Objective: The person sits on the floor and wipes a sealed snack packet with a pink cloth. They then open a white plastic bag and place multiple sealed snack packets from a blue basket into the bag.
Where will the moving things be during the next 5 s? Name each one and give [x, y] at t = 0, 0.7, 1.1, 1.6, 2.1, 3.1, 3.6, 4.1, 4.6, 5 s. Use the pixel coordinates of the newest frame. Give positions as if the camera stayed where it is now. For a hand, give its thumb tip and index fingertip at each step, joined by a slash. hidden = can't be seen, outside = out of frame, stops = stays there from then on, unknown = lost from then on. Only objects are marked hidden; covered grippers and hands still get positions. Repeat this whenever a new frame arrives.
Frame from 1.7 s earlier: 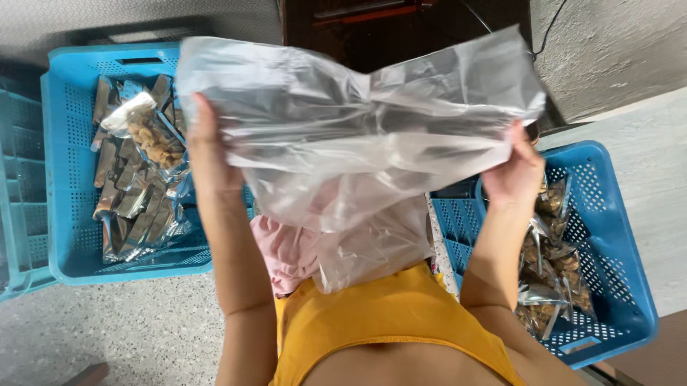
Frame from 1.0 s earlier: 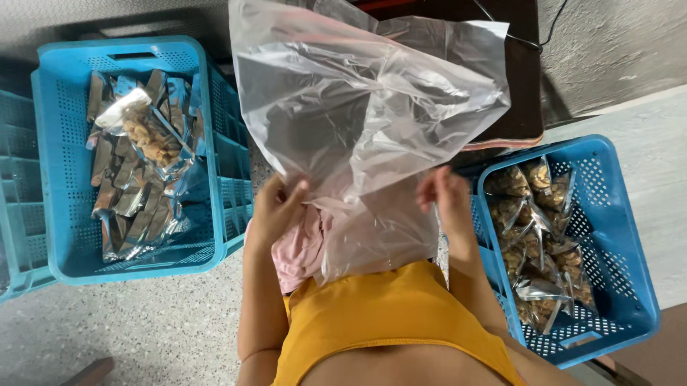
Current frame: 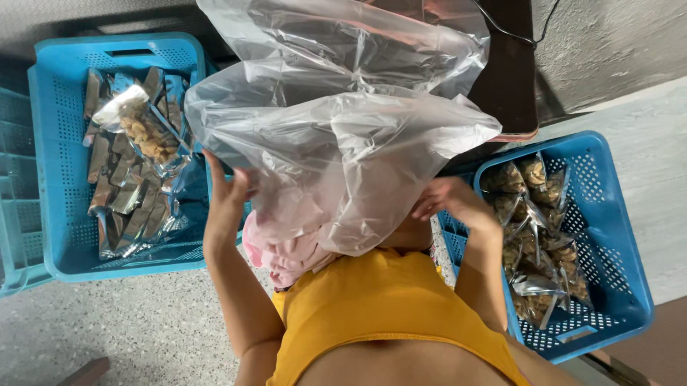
translucent white plastic bag: [343, 118] [361, 97] [367, 102] [364, 103] [369, 100] [372, 101] [355, 92] [374, 91] [373, 96] [400, 93]
left hand: [242, 169]/[201, 150] [256, 180]/[211, 149] [279, 205]/[225, 143] [238, 181]/[207, 144] [242, 175]/[204, 131] [213, 160]/[155, 140] [452, 181]/[470, 137] [347, 139]/[364, 82] [218, 151]/[195, 117] [232, 159]/[209, 109]
right hand: [454, 189]/[421, 199] [489, 157]/[487, 124] [471, 163]/[493, 116] [510, 143]/[525, 124] [514, 159]/[521, 138] [534, 137]/[525, 136] [450, 169]/[467, 169] [530, 145]/[547, 170] [533, 145]/[569, 141] [602, 135]/[605, 141]

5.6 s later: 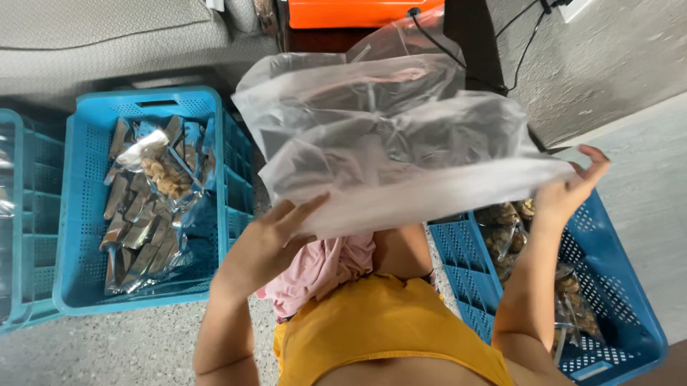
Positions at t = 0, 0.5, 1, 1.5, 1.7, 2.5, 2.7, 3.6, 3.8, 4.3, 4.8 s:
translucent white plastic bag: [392, 150] [380, 167] [379, 175] [398, 194] [371, 182] [431, 189] [420, 183] [377, 196] [453, 197] [379, 184] [400, 188]
left hand: [296, 240]/[308, 194] [253, 235]/[246, 163] [220, 208]/[224, 137] [239, 176]/[244, 145] [205, 191]/[206, 148] [298, 240]/[299, 177] [288, 201]/[263, 144] [217, 193]/[209, 120] [317, 244]/[340, 189] [222, 161]/[226, 119] [244, 145]/[262, 133]
right hand: [557, 176]/[574, 148] [529, 187]/[540, 165] [517, 219]/[530, 164] [595, 199]/[588, 187] [504, 204]/[525, 173] [579, 168]/[576, 170] [549, 182]/[555, 151] [514, 195]/[532, 181] [575, 161]/[590, 167] [519, 186]/[540, 162] [570, 185]/[572, 165]

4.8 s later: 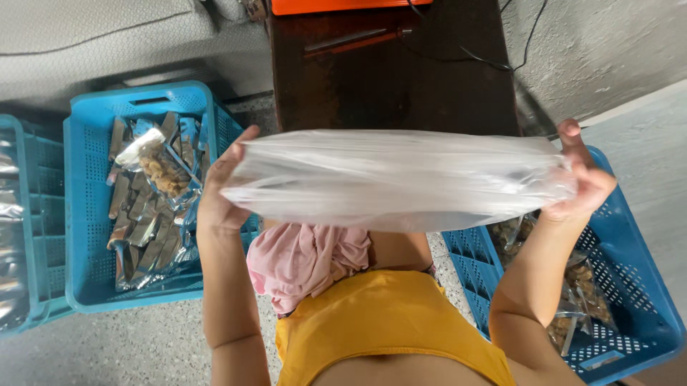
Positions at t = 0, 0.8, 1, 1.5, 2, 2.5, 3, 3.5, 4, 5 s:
translucent white plastic bag: [397, 180] [367, 137] [385, 108] [382, 101] [382, 99] [381, 110] [381, 108] [380, 102] [385, 101] [395, 101]
left hand: [233, 145]/[252, 131] [244, 106]/[237, 110] [296, 114]/[273, 82] [290, 119]/[281, 84] [321, 104]/[323, 97] [337, 144]/[336, 88] [344, 130]/[350, 95] [365, 133]/[381, 70] [376, 130]/[379, 81] [433, 138]/[443, 116]
right hand: [580, 169]/[582, 147] [497, 156]/[482, 149] [483, 129]/[479, 98] [480, 117]/[483, 69] [450, 99]/[449, 88] [421, 147]/[423, 87] [438, 125]/[437, 96] [414, 135]/[416, 78] [546, 136]/[557, 119] [571, 205]/[574, 202]

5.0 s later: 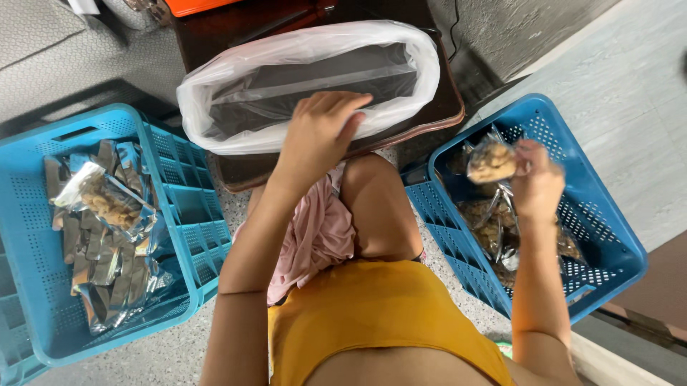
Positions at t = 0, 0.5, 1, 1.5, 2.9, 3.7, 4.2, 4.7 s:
clear sealed snack packet: [492, 162] [444, 104] [373, 107] [355, 78] [385, 86] stops
clear sealed snack packet: hidden hidden hidden hidden hidden [494, 201] [390, 127] [341, 91]
clear sealed snack packet: hidden hidden hidden hidden hidden [457, 172] [293, 101] [293, 103]
left hand: [363, 119]/[367, 95] [447, 123]/[431, 70] [344, 122]/[337, 119] [329, 113]/[326, 77] [471, 193]/[471, 190] [456, 198]/[447, 98] [260, 76]/[289, 79] [270, 85]/[273, 89]
right hand: [523, 155]/[524, 153] [488, 67]/[517, 43] [398, 100]/[388, 81] [362, 106]/[380, 64] [507, 213]/[508, 196] [507, 145]/[503, 132] unknown

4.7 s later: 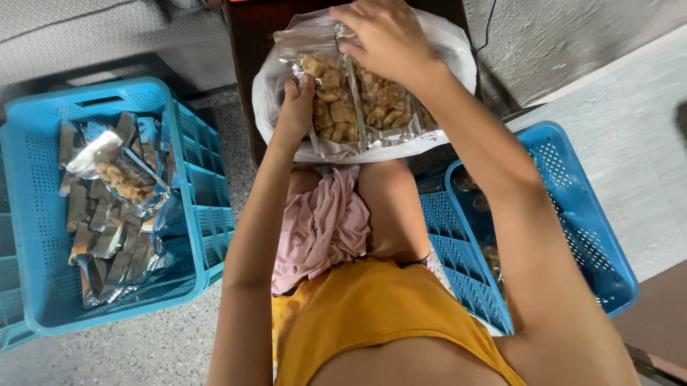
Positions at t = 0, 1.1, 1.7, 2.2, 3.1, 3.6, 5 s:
translucent white plastic bag: [363, 86] [362, 86] [370, 81] [378, 87] [354, 93] [354, 93] [367, 78]
clear sealed snack packet: [383, 91] [400, 77] stops
clear sealed snack packet: [328, 96] [370, 116] [347, 93] [353, 80] [366, 82] stops
clear sealed snack packet: hidden hidden hidden hidden [515, 209] [573, 229] [314, 66]
left hand: [308, 75]/[308, 80] [327, 96]/[330, 85] [298, 100]/[286, 95] [311, 141]/[288, 119] [485, 216]/[498, 207] [530, 209]/[562, 198] [299, 122]/[299, 103]
right hand: [343, 56]/[335, 20] [358, 112]/[373, 68] [343, 89]/[347, 52] [330, 124]/[339, 78] [527, 209]/[527, 205] [579, 233]/[617, 224] [297, 80]/[304, 42]

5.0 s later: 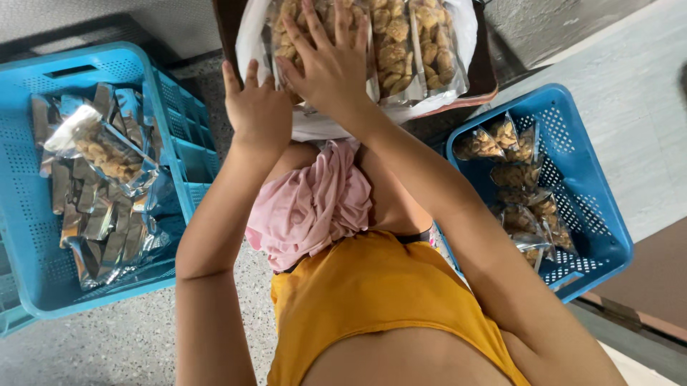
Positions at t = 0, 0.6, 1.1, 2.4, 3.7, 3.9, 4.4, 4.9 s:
translucent white plastic bag: [356, 54] [365, 63] [365, 63] [346, 68] [322, 58] stops
clear sealed snack packet: [352, 43] [352, 43] [352, 43] [352, 43] [291, 65] [291, 60] [283, 41] [283, 49]
clear sealed snack packet: [295, 45] [325, 61] [325, 61] hidden [228, 52] [229, 54] [258, 58] [258, 58]
clear sealed snack packet: hidden hidden [527, 166] [334, 74] [340, 42] [328, 45] [327, 30] [336, 32]
left hand: [283, 106]/[283, 84] [470, 151]/[480, 140] [498, 171]/[512, 156] [285, 70]/[261, 36] [284, 88]/[285, 71] [285, 87]/[287, 69] [319, 95]/[301, 49] [363, 75]/[331, 16]
right hand: [277, 59]/[283, 13] [533, 138]/[543, 125] [530, 160]/[534, 156] [344, 67]/[340, 10] [335, 87]/[324, 34] [323, 71]/[311, 21] [312, 71]/[307, 15] [438, 1]/outside

